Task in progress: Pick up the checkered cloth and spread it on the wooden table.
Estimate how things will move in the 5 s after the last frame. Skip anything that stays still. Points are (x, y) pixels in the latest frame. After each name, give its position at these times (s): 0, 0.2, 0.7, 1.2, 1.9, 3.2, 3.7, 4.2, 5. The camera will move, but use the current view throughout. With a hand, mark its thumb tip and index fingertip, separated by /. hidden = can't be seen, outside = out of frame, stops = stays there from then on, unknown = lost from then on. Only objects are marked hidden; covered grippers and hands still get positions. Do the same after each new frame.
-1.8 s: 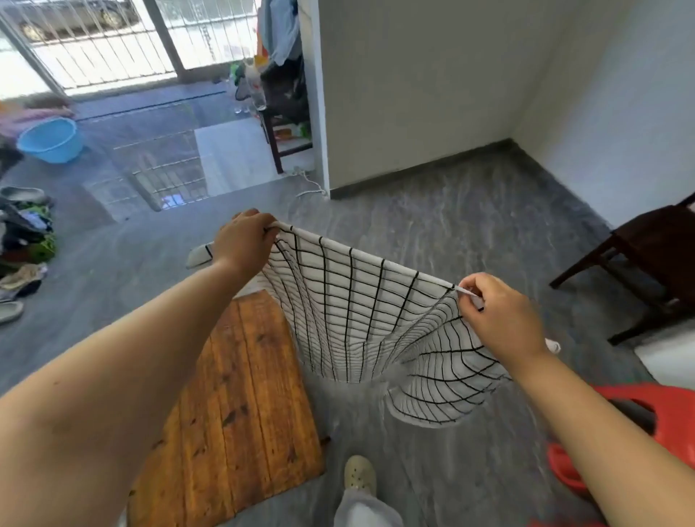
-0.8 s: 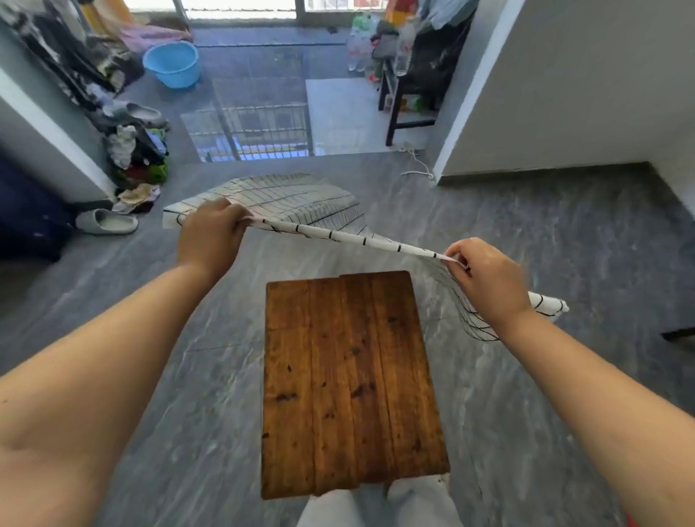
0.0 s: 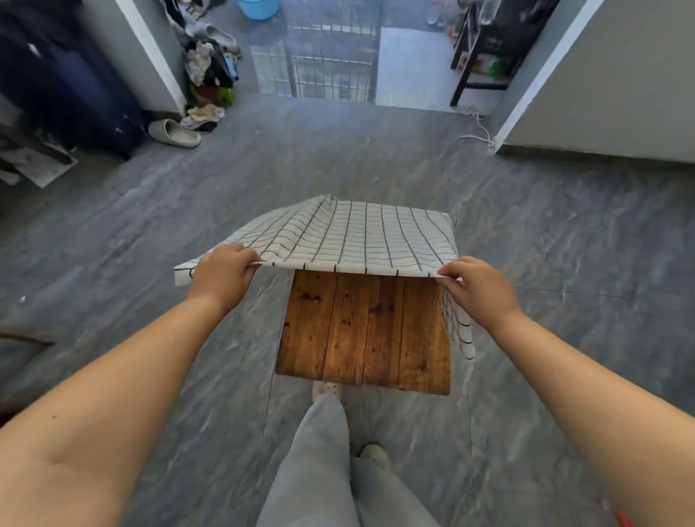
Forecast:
white checkered cloth: (353, 239) (367, 266) (368, 296) (365, 306) (367, 315) (383, 317) (386, 325) (380, 319) (370, 302)
left hand: (255, 263)/(254, 264) (257, 307)/(259, 305) (267, 362)/(271, 363) (278, 382)/(274, 391) (358, 397)/(358, 382) (395, 395)/(396, 394) (398, 415)/(397, 414) (390, 408)/(393, 386) (348, 372)/(363, 347)
right hand: (438, 276)/(439, 278) (442, 321)/(441, 320) (429, 376)/(430, 380) (413, 388)/(415, 392) (406, 392)/(406, 394) (445, 404)/(444, 395) (461, 425)/(460, 422) (458, 431)/(455, 430) (430, 386)/(418, 362)

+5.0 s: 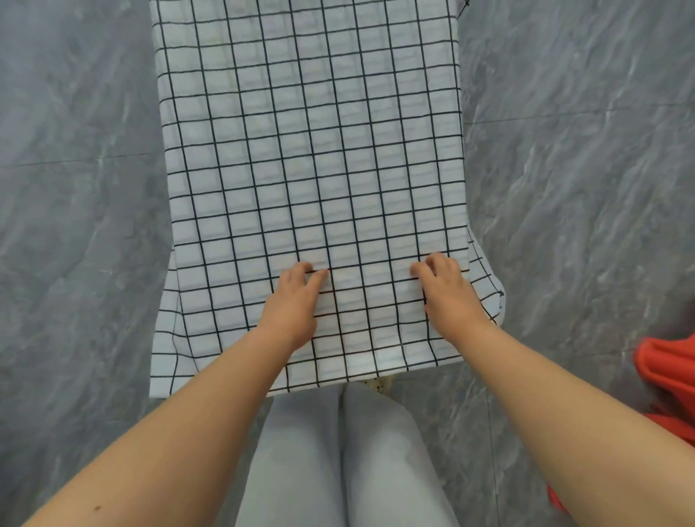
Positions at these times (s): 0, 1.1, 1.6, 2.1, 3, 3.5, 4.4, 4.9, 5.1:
white checkered cloth: (320, 185) (314, 230) (312, 238) (312, 241) (333, 195) (317, 167) (295, 186) (291, 197) (307, 185)
left hand: (303, 311)/(322, 266) (408, 367)/(401, 319) (411, 368)/(421, 355) (412, 376)/(424, 364) (222, 360)/(196, 316) (215, 345)/(175, 307) (150, 338)/(152, 332) (148, 354)/(146, 348) (150, 343)/(132, 324)
right hand: (439, 304)/(416, 270) (486, 358)/(488, 330) (480, 357)/(481, 353) (485, 369)/(483, 365) (307, 322)/(290, 298) (253, 325)/(225, 284) stops

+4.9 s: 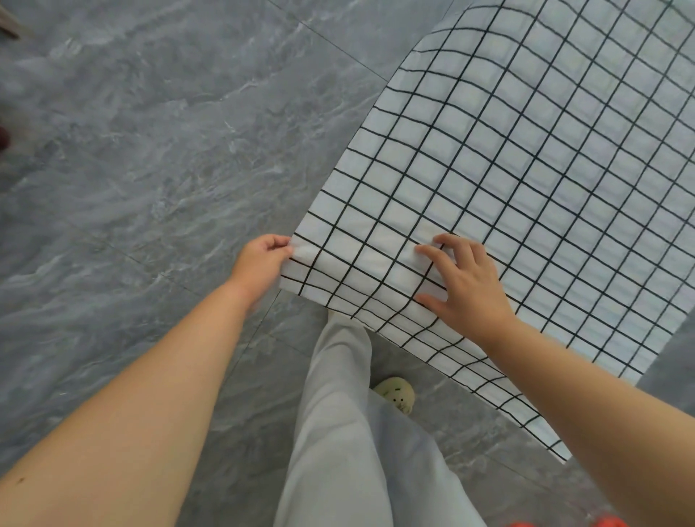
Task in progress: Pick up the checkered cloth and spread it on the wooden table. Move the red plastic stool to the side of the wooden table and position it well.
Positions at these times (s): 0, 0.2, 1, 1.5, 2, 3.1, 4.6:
white checkered cloth: (521, 206) (545, 209) (542, 205) (501, 169) stops
plain red plastic stool: outside outside outside outside outside outside (566, 496)
left hand: (293, 250)/(300, 244) (308, 242)/(299, 211) (484, 240)/(527, 200) (521, 277)/(571, 252) outside outside outside
right hand: (417, 299)/(423, 248) (417, 298)/(422, 248) (548, 268)/(581, 232) (586, 353)/(645, 334) outside outside outside

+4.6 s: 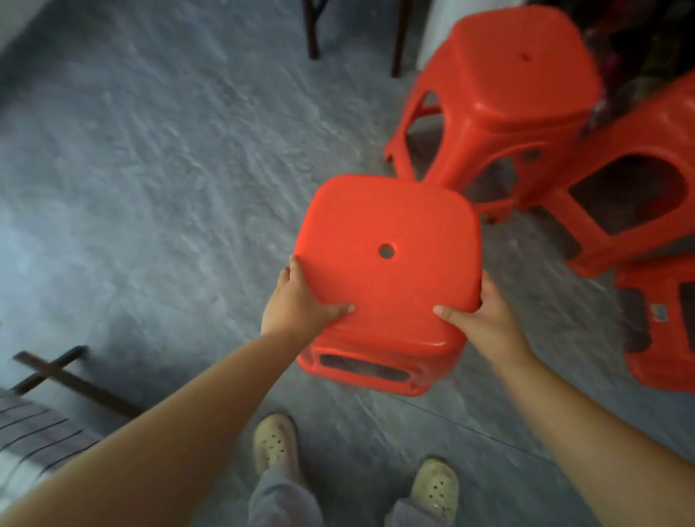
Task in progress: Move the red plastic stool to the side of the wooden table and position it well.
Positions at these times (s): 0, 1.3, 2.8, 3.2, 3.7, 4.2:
plain red plastic stool: (386, 272) (148, 301) stops
plain red plastic stool: (510, 98) (510, 98) (485, 37) outside outside outside
left hand: (355, 304)/(293, 249) (79, 280)/outside (474, 27)/(414, 17) outside unknown
right hand: (429, 313)/(455, 270) (119, 217)/(139, 180) outside/(557, 1) outside outside unknown

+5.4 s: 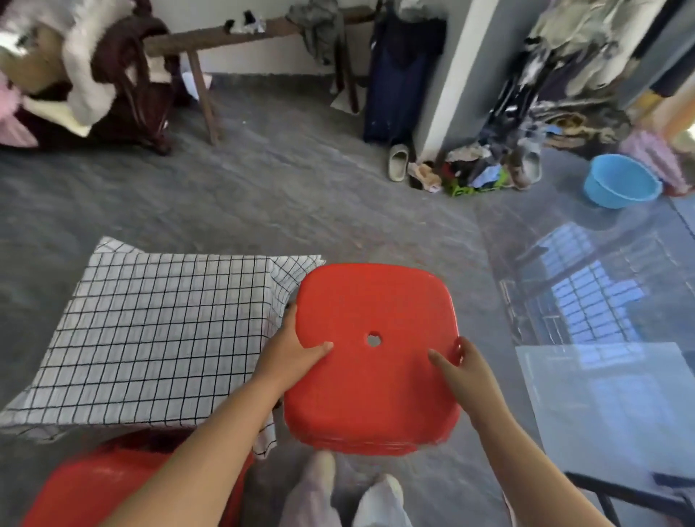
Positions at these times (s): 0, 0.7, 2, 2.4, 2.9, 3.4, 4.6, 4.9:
plain red plastic stool: (375, 353) (351, 325) hidden hidden hidden hidden hidden hidden
right hand: (429, 348)/(449, 337) (382, 328)/(396, 324) unknown

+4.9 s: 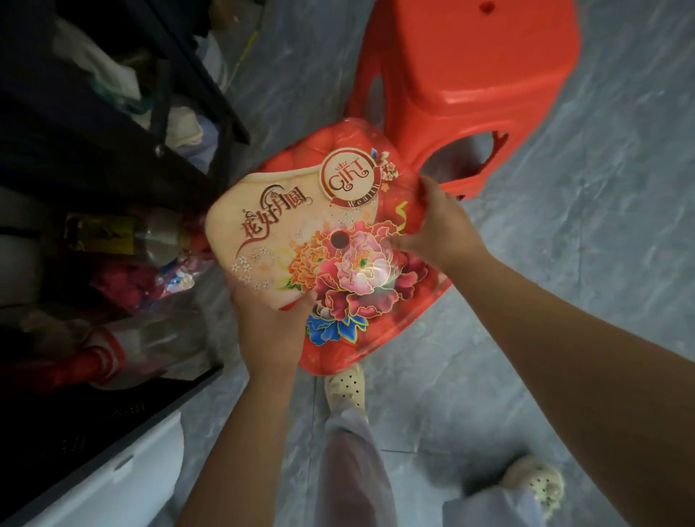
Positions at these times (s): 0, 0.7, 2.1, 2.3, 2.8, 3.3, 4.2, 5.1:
red stool with floral seat: (331, 244) outside outside outside outside stops
plain red plastic stool: (467, 76) (467, 76) (467, 76) (467, 76) (467, 76) (467, 76) (506, 49) outside
left hand: (317, 293)/(249, 260) outside outside outside outside outside (518, 18)/(458, 1) outside
right hand: (382, 244)/(420, 177) outside outside outside outside outside (599, 1)/outside outside

